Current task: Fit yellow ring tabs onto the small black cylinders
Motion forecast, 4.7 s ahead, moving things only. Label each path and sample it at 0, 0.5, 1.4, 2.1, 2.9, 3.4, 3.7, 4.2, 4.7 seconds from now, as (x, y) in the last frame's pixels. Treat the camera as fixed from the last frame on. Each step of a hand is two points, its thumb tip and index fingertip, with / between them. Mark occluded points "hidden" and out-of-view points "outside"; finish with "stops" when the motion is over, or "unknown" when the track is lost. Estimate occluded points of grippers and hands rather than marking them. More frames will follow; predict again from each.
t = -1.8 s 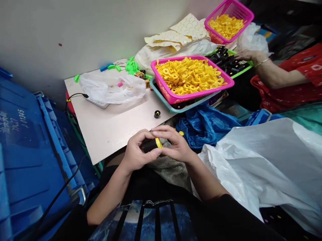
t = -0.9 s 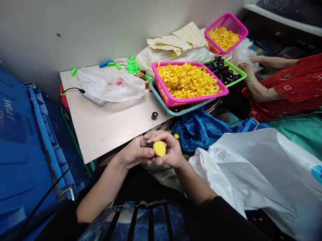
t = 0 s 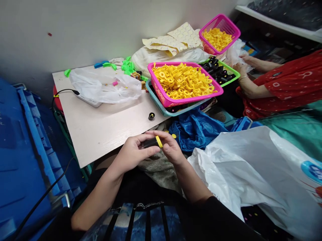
small black cylinder: (151, 116) (151, 116) (150, 126) (143, 137) (146, 143) (148, 145) (149, 147) (151, 147) hidden
yellow ring tab: hidden hidden (161, 115) (158, 136) (150, 144) (151, 145) (155, 148) (157, 149) hidden
left hand: (162, 149)/(161, 139) (151, 119)/(148, 111) (153, 132)/(151, 121) (144, 143)/(149, 130) (152, 147)/(152, 128) unknown
right hand: (162, 150)/(152, 134) (184, 122)/(182, 118) (164, 112)/(162, 111) (160, 139)/(159, 135) (152, 141)/(147, 131) (162, 135)/(147, 143) (161, 145)/(144, 139) (160, 144)/(148, 143) (176, 150)/(176, 140)

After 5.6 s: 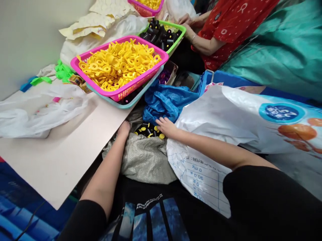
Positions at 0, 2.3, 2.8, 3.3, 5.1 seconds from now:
handful of black cylinders: hidden (229, 159) (229, 164) (233, 165) (84, 122)
right hand: (161, 131)/(160, 129) (269, 160)/(248, 156) (269, 159)/(242, 150) (254, 150)/(242, 146) (86, 106)/(79, 111)

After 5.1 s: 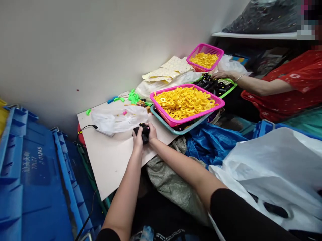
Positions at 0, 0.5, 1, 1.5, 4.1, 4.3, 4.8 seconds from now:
handful of black cylinders: (144, 133) (141, 130) (137, 127) (144, 127) stops
left hand: (140, 126)/(138, 126) (133, 131)/(121, 128) (161, 131)/(159, 123) (152, 144)/(141, 133) outside/(313, 218) outside outside/(316, 185)
right hand: (150, 122)/(142, 124) (154, 127)/(153, 124) (297, 195)/(288, 193) (244, 190)/(244, 185) outside/(321, 230) unknown

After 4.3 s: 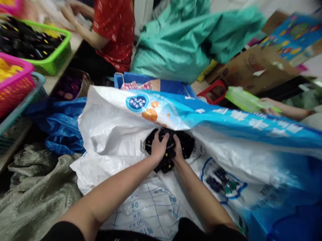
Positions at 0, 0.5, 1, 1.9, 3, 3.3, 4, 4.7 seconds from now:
handful of black cylinders: (167, 149) (147, 138) outside outside hidden hidden hidden hidden
left hand: (166, 134)/(160, 130) (138, 132)/(135, 125) outside outside unknown

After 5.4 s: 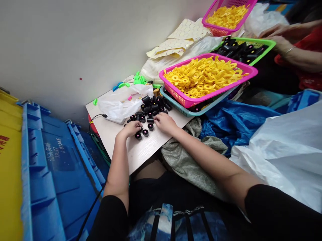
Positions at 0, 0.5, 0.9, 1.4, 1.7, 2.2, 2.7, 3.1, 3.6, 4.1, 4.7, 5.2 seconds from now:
left hand: (140, 128)/(143, 128) (137, 128)/(139, 126) (131, 130)/(128, 123) (133, 128)/(132, 125) (132, 125)/(133, 123) (131, 124)/(132, 120) (127, 119)/(127, 120) (122, 105)/(121, 101) (136, 116)/(142, 114) (137, 114)/(138, 109) (143, 112)/(144, 111) (145, 114)/(145, 111)
right hand: (155, 122)/(152, 120) (153, 119)/(151, 117) (150, 118)/(148, 119) (138, 117)/(137, 117) (133, 118)/(133, 118) (137, 121)/(136, 122) (133, 113)/(134, 114) (143, 111)/(145, 105) (158, 119)/(156, 112) (160, 121)/(157, 118) (164, 122)/(158, 118) (157, 114)/(155, 114)

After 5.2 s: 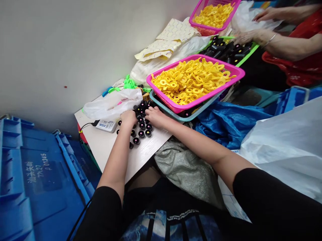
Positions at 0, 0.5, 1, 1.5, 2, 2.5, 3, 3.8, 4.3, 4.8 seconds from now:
small black cylinder: hidden (115, 115) (118, 140) stops
small black cylinder: hidden hidden hidden hidden (128, 151) (128, 151) (140, 141) hidden hidden hidden
left hand: (136, 121)/(135, 118) (118, 120)/(114, 115) (118, 144)/(112, 136) (127, 146)/(110, 133) (128, 145)/(112, 133) (121, 144)/(109, 134) (121, 143)/(111, 133) stops
right hand: (148, 121)/(146, 120) (152, 120)/(150, 112) (152, 122)/(149, 118) (148, 123)/(144, 118) (144, 121)/(141, 121) (147, 123)/(145, 122) (157, 130)/(156, 123) (142, 111)/(140, 105) (145, 116)/(143, 118) (152, 119)/(150, 118)

